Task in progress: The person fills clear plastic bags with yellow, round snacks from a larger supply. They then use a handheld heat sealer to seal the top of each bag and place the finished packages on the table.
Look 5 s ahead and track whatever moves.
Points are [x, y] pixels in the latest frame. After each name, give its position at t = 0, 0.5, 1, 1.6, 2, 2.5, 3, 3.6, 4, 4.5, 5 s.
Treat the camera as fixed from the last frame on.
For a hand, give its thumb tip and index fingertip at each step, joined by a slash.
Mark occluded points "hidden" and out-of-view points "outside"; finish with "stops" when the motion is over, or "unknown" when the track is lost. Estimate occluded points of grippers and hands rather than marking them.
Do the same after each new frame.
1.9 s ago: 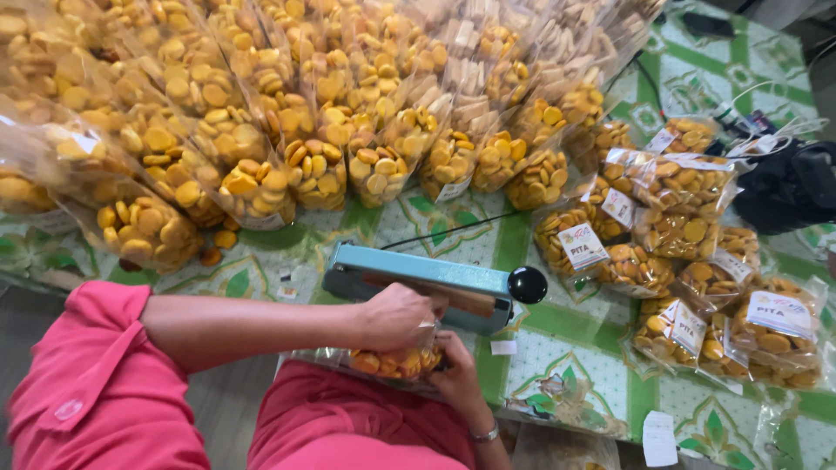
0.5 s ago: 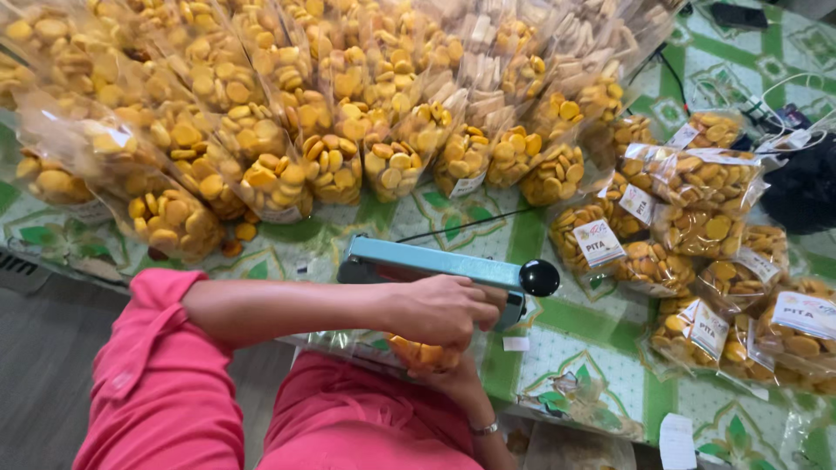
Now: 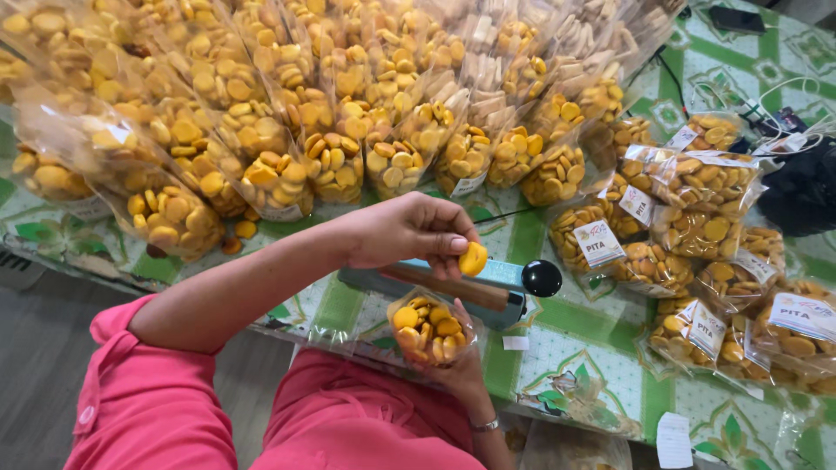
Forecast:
clear plastic bag of yellow round snacks: [430, 332] [449, 351] [453, 245] [452, 247] [452, 266] [439, 277] [436, 292] [425, 315] [430, 315] [448, 346] [456, 345]
left hand: [468, 246]/[479, 252] [474, 341]/[482, 330] [495, 201]/[512, 203] [489, 233]/[511, 221] [495, 274]/[490, 260] [459, 270]/[465, 265] [497, 285]/[487, 260] [474, 318]/[455, 298] [465, 321]/[468, 320] [281, 245]/[288, 231] [330, 292]/[347, 265]
right hand: [414, 366]/[458, 301] [424, 366]/[480, 309] [498, 322]/[534, 251] [501, 298]/[515, 247] [499, 290]/[518, 249] [487, 298]/[491, 252] [498, 301]/[450, 265] [479, 315]/[447, 279] [468, 314]/[435, 292] [470, 338]/[439, 310] [460, 353]/[446, 317]

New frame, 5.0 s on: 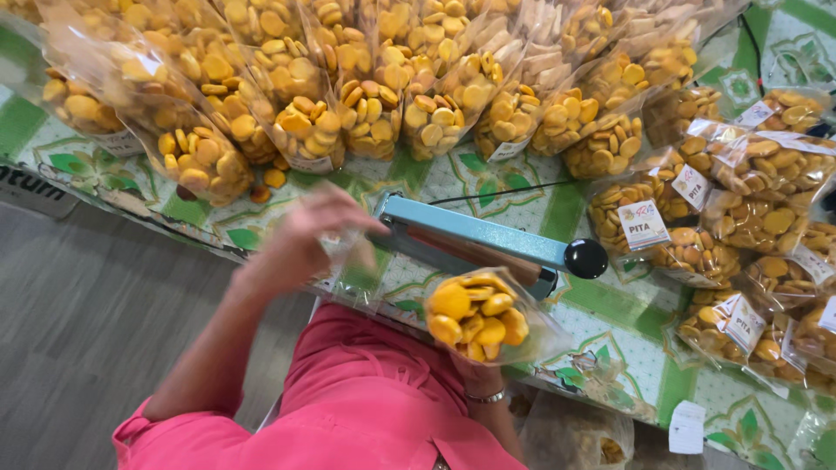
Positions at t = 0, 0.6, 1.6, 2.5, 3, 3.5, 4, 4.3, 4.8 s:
clear plastic bag of yellow round snacks: [478, 316] [463, 305] [467, 338] [458, 316] [467, 305] [462, 306] [467, 326] [474, 329] [482, 330]
left hand: [359, 255]/[378, 229] [439, 351]/[449, 269] [417, 335]/[428, 333] [409, 311]/[426, 305] [434, 322]/[454, 266] [446, 329]/[445, 286] [465, 380]/[494, 331] [472, 356]/[487, 351] [475, 342]/[478, 335]
right hand: [483, 324]/[470, 287] [455, 359]/[500, 321] [496, 373]/[508, 375] [515, 335]/[509, 335] [521, 316]/[528, 292] [502, 294]/[499, 293] [485, 291]/[482, 285] [485, 311]/[485, 303] [481, 317]/[488, 314]

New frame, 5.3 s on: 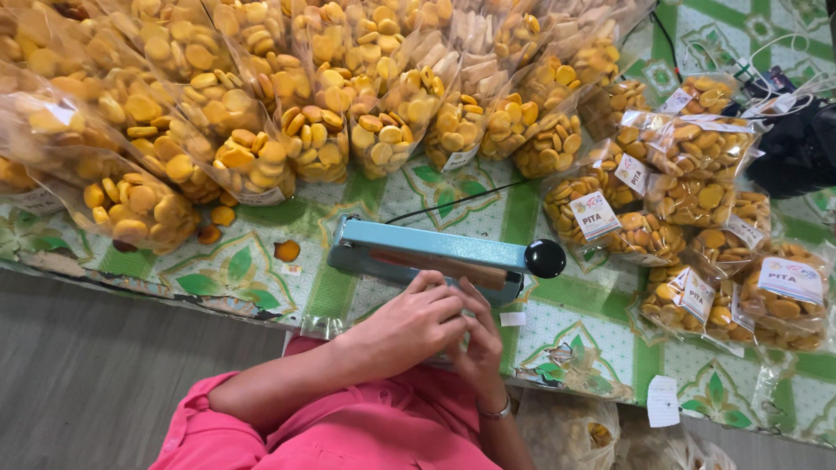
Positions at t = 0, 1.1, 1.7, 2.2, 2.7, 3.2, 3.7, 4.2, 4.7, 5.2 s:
clear plastic bag of yellow round snacks: [448, 342] [445, 342] [443, 332] [452, 330] [447, 321] [432, 337] [435, 329] [429, 335] [430, 344] [419, 343]
left hand: [454, 345]/[459, 330] [433, 344]/[439, 331] [418, 335]/[435, 337] [447, 389]/[449, 334] [435, 345]/[438, 338] [419, 356]/[420, 351] [419, 354]/[425, 342] [410, 343]/[436, 302] [413, 333]/[423, 326] [408, 336]/[412, 331]
right hand: [442, 336]/[448, 317] [474, 356]/[466, 346] [467, 353]/[468, 340] [471, 340]/[477, 334] [464, 343]/[461, 343] [436, 367]/[440, 358] [428, 362]/[437, 352] [440, 360]/[443, 333] [448, 340]/[447, 330] [443, 340]/[446, 341]

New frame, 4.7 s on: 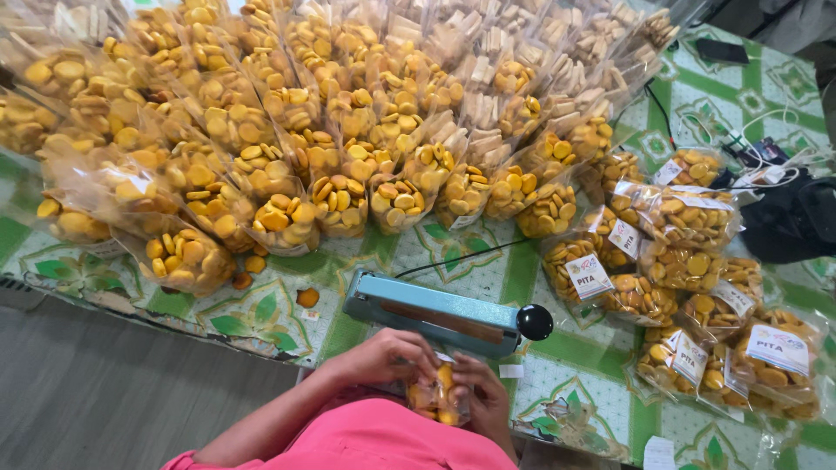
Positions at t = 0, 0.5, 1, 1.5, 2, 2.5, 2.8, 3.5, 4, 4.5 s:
clear plastic bag of yellow round snacks: [439, 393] [428, 393] [431, 386] [441, 365] [443, 366] [439, 370] [446, 356] [441, 367] [447, 376] [457, 378]
left hand: [422, 383]/[432, 376] [417, 386]/[421, 381] [399, 420]/[417, 396] [430, 374]/[431, 363] [431, 372]/[430, 362] [424, 384]/[418, 376] [438, 367]/[432, 353] [441, 357]/[434, 350] [440, 373]/[444, 363] [435, 418]/[452, 334]
right hand: [456, 389]/[456, 379] [451, 390]/[455, 391] [456, 417]/[453, 404] [462, 377]/[463, 370] [453, 382]/[478, 380] [454, 393]/[459, 392] [467, 365]/[466, 360] [450, 376]/[468, 340] [448, 380]/[451, 367] [475, 378]/[470, 369]

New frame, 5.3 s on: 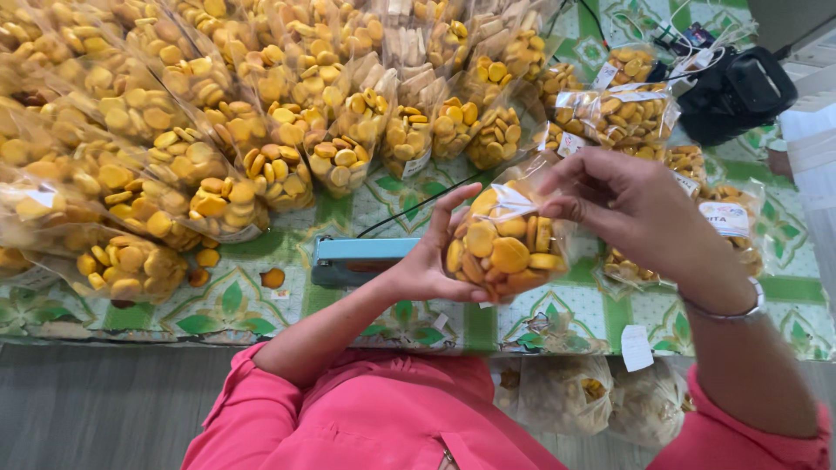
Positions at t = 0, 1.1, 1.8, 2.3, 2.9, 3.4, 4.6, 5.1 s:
clear plastic bag of yellow round snacks: [507, 242] [427, 315] [403, 308] [400, 315] [407, 315] [436, 311] [415, 311] [402, 306]
left hand: [485, 299]/[475, 183] [425, 306]/[421, 303] [398, 306]/[398, 301] [401, 308]/[384, 305] [402, 354]/[399, 269] [438, 353]/[420, 269] [414, 311]/[412, 299] [411, 312]/[386, 266]
right hand: [548, 206]/[553, 193] [437, 337]/[453, 319] [421, 321]/[425, 313] [415, 318]/[434, 293] [419, 310]/[419, 305] [454, 287]/[458, 284] [433, 331]/[439, 328] [429, 332]/[433, 323]

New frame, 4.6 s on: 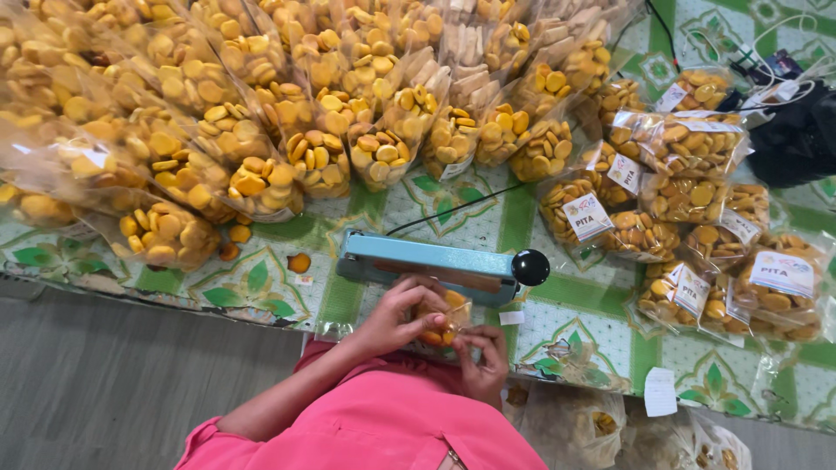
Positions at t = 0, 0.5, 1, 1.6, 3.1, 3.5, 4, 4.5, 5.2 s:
left hand: [443, 321]/[441, 308] [438, 321]/[420, 271] [435, 321]/[443, 312] [447, 337]/[436, 318] [418, 323]/[414, 309] [421, 342]/[421, 313] [414, 309]/[431, 315] [419, 365]/[429, 321] [424, 300]/[427, 295]
right hand: [456, 341]/[462, 339] [452, 342]/[457, 333] [460, 334]/[467, 314] [461, 342]/[466, 343] [447, 331]/[455, 327] [451, 330]/[457, 319] [471, 306]/[471, 297] [464, 324]/[469, 332] [461, 306]/[467, 309]

